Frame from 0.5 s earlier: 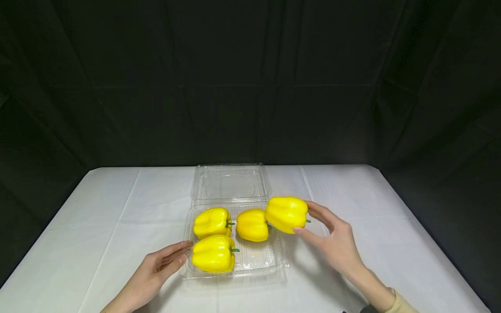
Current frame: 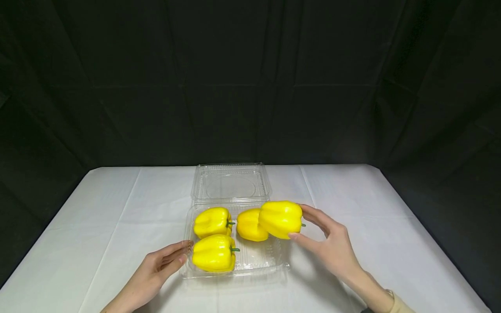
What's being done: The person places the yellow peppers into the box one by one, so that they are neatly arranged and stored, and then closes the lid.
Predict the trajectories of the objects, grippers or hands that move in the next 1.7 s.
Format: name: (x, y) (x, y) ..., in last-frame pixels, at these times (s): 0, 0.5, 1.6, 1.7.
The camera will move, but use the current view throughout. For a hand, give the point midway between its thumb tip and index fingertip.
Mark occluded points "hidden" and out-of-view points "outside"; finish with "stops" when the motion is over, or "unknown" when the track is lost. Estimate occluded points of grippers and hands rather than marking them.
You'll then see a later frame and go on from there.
yellow bell pepper: (280, 220) (272, 228) (259, 245) (259, 245)
right hand: (301, 216) (293, 223) (280, 238) (280, 238)

